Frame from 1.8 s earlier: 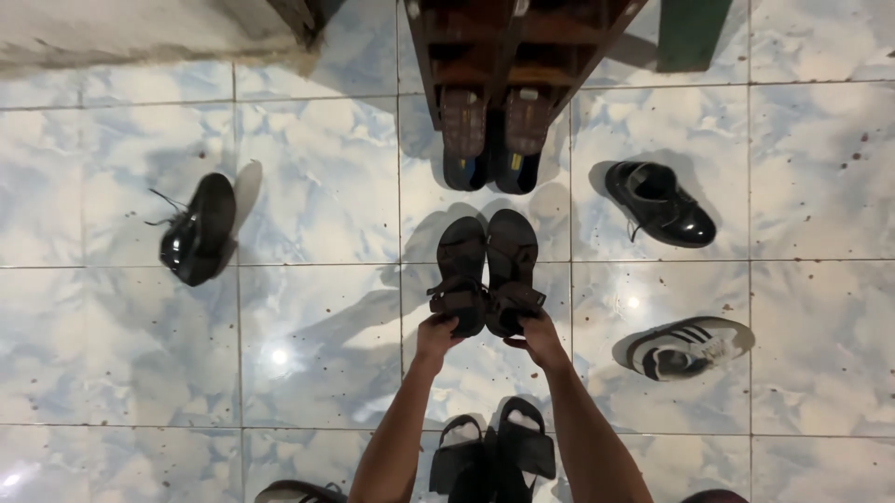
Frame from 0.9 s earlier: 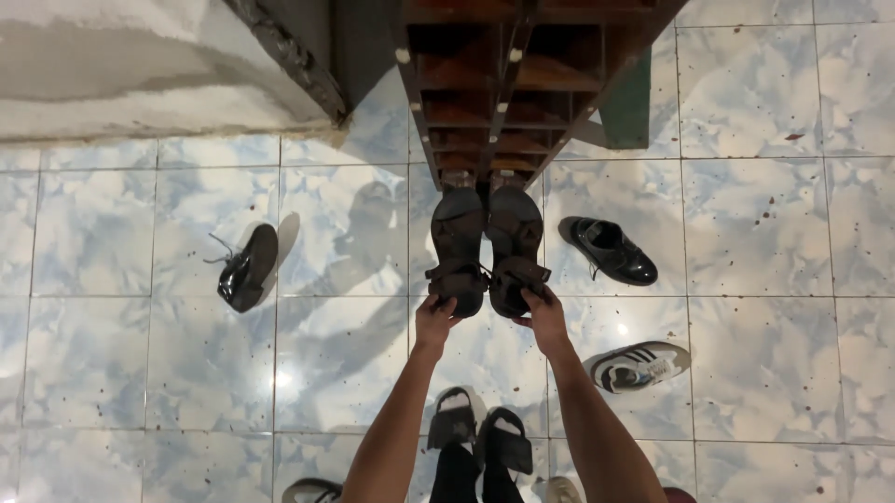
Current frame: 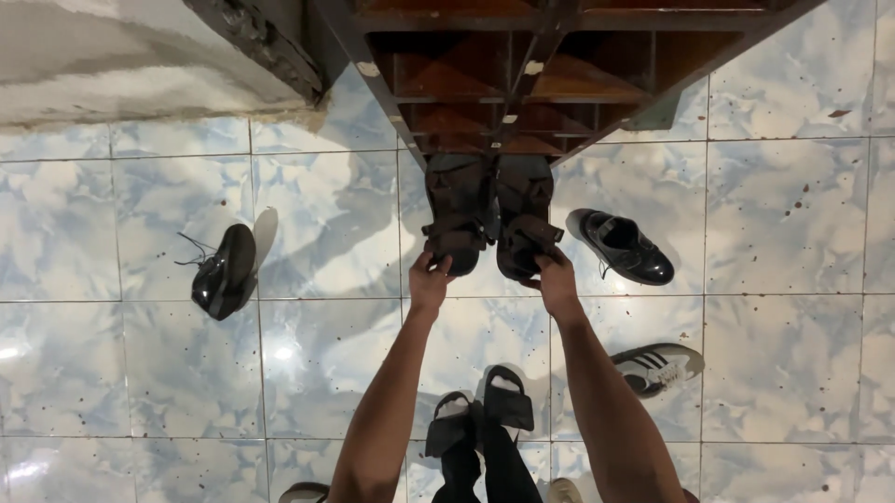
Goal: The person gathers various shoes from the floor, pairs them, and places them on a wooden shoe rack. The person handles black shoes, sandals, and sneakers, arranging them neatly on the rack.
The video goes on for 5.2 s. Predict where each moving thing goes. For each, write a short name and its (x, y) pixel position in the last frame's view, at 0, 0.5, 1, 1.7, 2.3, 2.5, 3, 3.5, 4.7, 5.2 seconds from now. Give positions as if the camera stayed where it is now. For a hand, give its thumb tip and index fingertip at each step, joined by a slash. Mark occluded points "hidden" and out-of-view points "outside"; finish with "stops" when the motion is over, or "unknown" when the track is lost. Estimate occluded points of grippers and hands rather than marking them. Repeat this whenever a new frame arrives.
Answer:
black strap sandal: (456, 212) (455, 199) (452, 192) (453, 180) (452, 180) (454, 180) (455, 174) (453, 173) (451, 168) (454, 199)
black strap sandal: (524, 217) (519, 200) (517, 196) (515, 176) (512, 174) (515, 176) (513, 174) (514, 174) (518, 170) (530, 194)
left hand: (448, 255)/(441, 252) (451, 239)/(445, 236) (444, 234)/(438, 228) (445, 204)/(442, 204) (450, 209)/(444, 206) (442, 206)/(441, 212) (451, 198)/(442, 204) (449, 206)/(436, 199) (445, 197)/(428, 191) (480, 262)/(456, 250)
right hand: (537, 255)/(532, 244) (536, 229)/(531, 218) (535, 227)/(530, 216) (530, 193)/(531, 187) (531, 196)/(538, 193) (533, 195)/(536, 194) (532, 193)/(532, 194) (534, 191)/(532, 191) (528, 195)/(535, 191) (530, 236)/(537, 227)

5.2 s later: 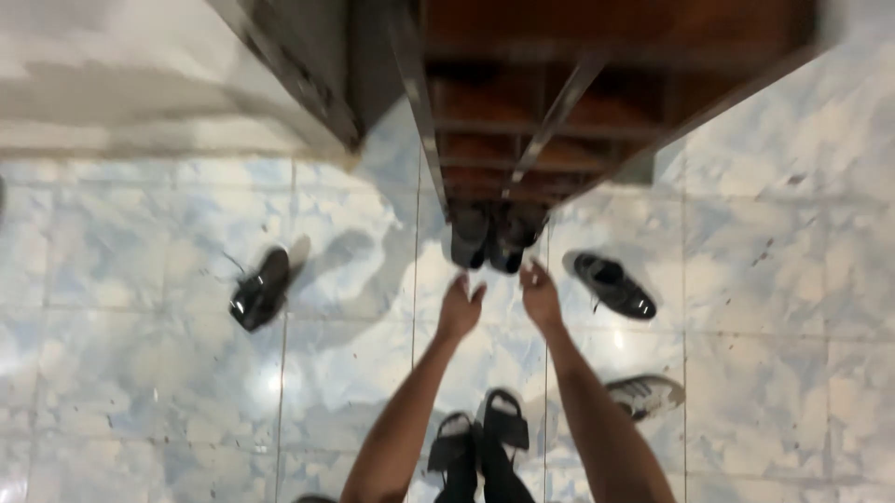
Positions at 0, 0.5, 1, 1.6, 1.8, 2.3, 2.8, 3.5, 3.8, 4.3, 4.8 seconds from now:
left hand: (485, 284)/(466, 275) (494, 323)/(479, 309) (515, 387)/(480, 335) (557, 367)/(520, 307) (617, 369)/(567, 300) outside/(849, 326) outside outside outside outside outside
right hand: (525, 266)/(532, 260) (540, 311)/(534, 300) (573, 341)/(570, 311) (614, 342)/(616, 289) (693, 354)/(683, 282) outside outside outside outside outside outside

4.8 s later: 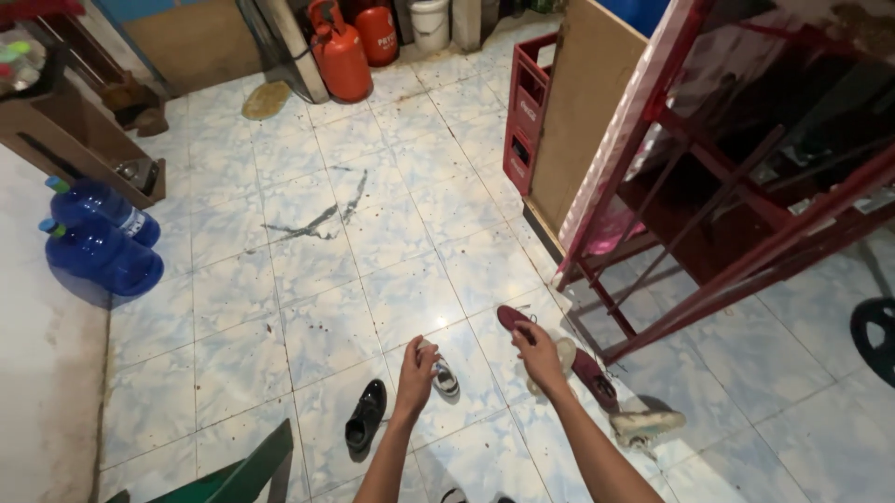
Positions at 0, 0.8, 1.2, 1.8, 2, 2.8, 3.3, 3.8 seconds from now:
white sneaker with black stripes: (443, 374) (443, 374) (443, 374) (443, 374) (443, 374) (443, 374) (432, 370) (426, 360)
left hand: (432, 346)/(420, 336) (408, 324)/(406, 322) (423, 322)/(415, 323) (434, 328)/(425, 334) (429, 328)/(420, 334) (435, 363)/(421, 367) (440, 387)/(427, 390) (429, 380)/(426, 381)
right hand: (516, 333)/(517, 324) (465, 305)/(464, 300) (470, 299)/(469, 296) (458, 317)/(457, 315) (451, 318)/(451, 316) (440, 341)/(445, 333) (447, 384)/(450, 373) (444, 372)/(447, 374)

